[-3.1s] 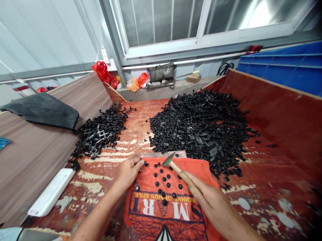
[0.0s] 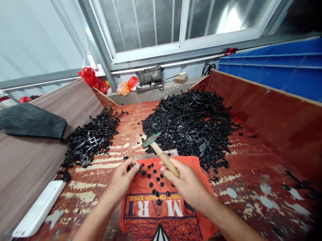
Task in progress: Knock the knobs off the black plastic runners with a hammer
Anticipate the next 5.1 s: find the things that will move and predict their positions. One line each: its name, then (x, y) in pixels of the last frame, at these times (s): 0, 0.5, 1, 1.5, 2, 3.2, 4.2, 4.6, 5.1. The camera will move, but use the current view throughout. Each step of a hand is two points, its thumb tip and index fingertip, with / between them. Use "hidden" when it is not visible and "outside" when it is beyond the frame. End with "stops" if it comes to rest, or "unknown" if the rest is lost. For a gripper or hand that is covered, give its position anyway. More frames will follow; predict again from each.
green-headed hammer with wooden handle: (162, 155) (187, 173) (185, 175) (164, 167) (165, 163) (159, 163) (190, 166) (187, 172) (186, 172)
black plastic lattice runner: (137, 167) (145, 169) (146, 168) (144, 168) (144, 170) (144, 169) hidden hidden hidden
left hand: (143, 165)/(139, 173) (148, 164)/(141, 168) (149, 163)/(142, 167) (147, 163)/(145, 164) (148, 166)/(146, 166) (148, 165)/(145, 164) (113, 144)/(114, 133) (154, 182)/(157, 185) (145, 173)/(147, 175)
right hand: (163, 173)/(161, 171) (194, 188)/(191, 190) (192, 188)/(188, 191) (178, 178)/(164, 162) (178, 172)/(165, 157) (173, 175)/(160, 158) (195, 181)/(188, 173) (192, 187)/(190, 189) (192, 187)/(189, 188)

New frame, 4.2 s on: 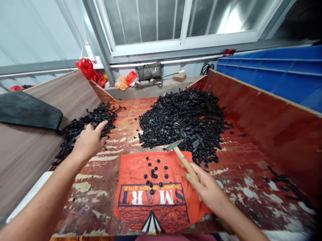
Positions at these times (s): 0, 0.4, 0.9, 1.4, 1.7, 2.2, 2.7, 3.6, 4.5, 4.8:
green-headed hammer with wooden handle: (183, 159) (179, 164) (179, 165) (179, 165) (179, 166) (179, 166) (177, 164) hidden hidden (194, 146)
black plastic lattice runner: hidden hidden hidden hidden hidden hidden hidden hidden (165, 124) (155, 163)
left hand: (110, 137)/(111, 126) (148, 173)/(151, 176) (140, 164)/(142, 167) (142, 185)/(144, 186) (142, 187)/(145, 184) (154, 193)/(154, 189) (145, 158)/(149, 159) (146, 144)/(148, 146) (163, 126)/(155, 122) (149, 170)/(140, 160)
right hand: (186, 172)/(180, 165) (184, 178)/(181, 179) stops

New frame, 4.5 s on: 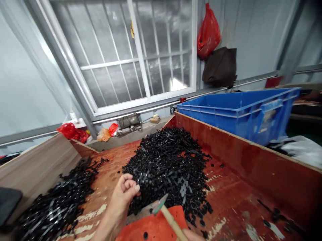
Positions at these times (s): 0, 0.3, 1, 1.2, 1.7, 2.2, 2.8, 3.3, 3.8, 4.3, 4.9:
green-headed hammer with wooden handle: hidden (175, 206) outside outside outside outside outside outside outside outside outside
black plastic lattice runner: (143, 181) outside outside outside outside outside outside outside outside outside outside
left hand: (140, 186)/(133, 180) outside outside outside outside outside outside outside outside outside outside

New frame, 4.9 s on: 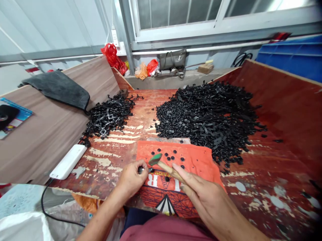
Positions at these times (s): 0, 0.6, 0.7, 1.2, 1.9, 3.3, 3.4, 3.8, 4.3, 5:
green-headed hammer with wooden handle: (169, 170) (169, 168) (164, 173) (175, 170) (162, 193) (203, 193) (202, 191) (208, 192) (186, 185) (191, 176)
black plastic lattice runner: (143, 170) (144, 171) (143, 170) (161, 180) (159, 173) (163, 181) (164, 181) (164, 182) (163, 182) (153, 174)
left hand: (145, 170)/(147, 174) (146, 170)/(146, 174) (146, 170)/(146, 168) (170, 185)/(159, 160) (163, 173)/(159, 181) (163, 174)/(158, 187) (163, 173)/(159, 186) (162, 173)/(159, 181) (160, 174)/(158, 182) (155, 166)/(150, 174)
right hand: (184, 185)/(171, 166) (182, 184)/(168, 165) (182, 185)/(168, 166) (172, 182)/(172, 182) (176, 203)/(174, 208) (221, 213)/(203, 187) (219, 209)/(203, 182) (218, 208)/(203, 182) (204, 203)/(190, 179) (200, 188)/(190, 188)

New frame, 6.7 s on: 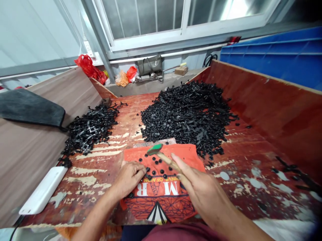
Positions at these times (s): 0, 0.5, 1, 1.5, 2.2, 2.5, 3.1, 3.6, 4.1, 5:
green-headed hammer with wooden handle: (168, 161) (162, 169) (166, 168) (169, 171) (177, 170) (167, 164) (150, 157) (155, 148) (162, 153) (150, 158)
black plastic lattice runner: (140, 179) (139, 183) (150, 185) (141, 185) (134, 175) (133, 175) (134, 179) stops
left hand: (145, 169)/(140, 181) (144, 170)/(142, 180) (152, 180)/(143, 161) (139, 169)/(140, 178) (136, 159)/(132, 170) stops
right hand: (177, 175)/(167, 157) (174, 177)/(163, 162) (159, 187)/(162, 183) (170, 186)/(166, 184) (185, 177)/(174, 165) (178, 172)/(165, 157) (164, 166)/(150, 150) (167, 161)/(155, 142) (174, 165)/(162, 147) (162, 168)/(149, 153)

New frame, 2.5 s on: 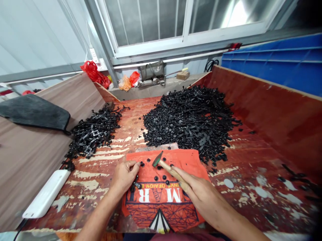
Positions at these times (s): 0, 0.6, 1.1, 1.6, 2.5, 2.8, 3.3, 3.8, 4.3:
green-headed hammer with wooden handle: (170, 170) (153, 162) (158, 154) (165, 158) (153, 162) (153, 163) (152, 163) (152, 163) (157, 157)
right hand: (181, 178)/(168, 163) (167, 172)/(153, 155) (170, 167)/(159, 148) (177, 171)/(165, 152) (165, 173)/(152, 158) (166, 174)/(154, 159) (166, 172)/(153, 156) (166, 173)/(152, 157) (171, 167)/(157, 151)

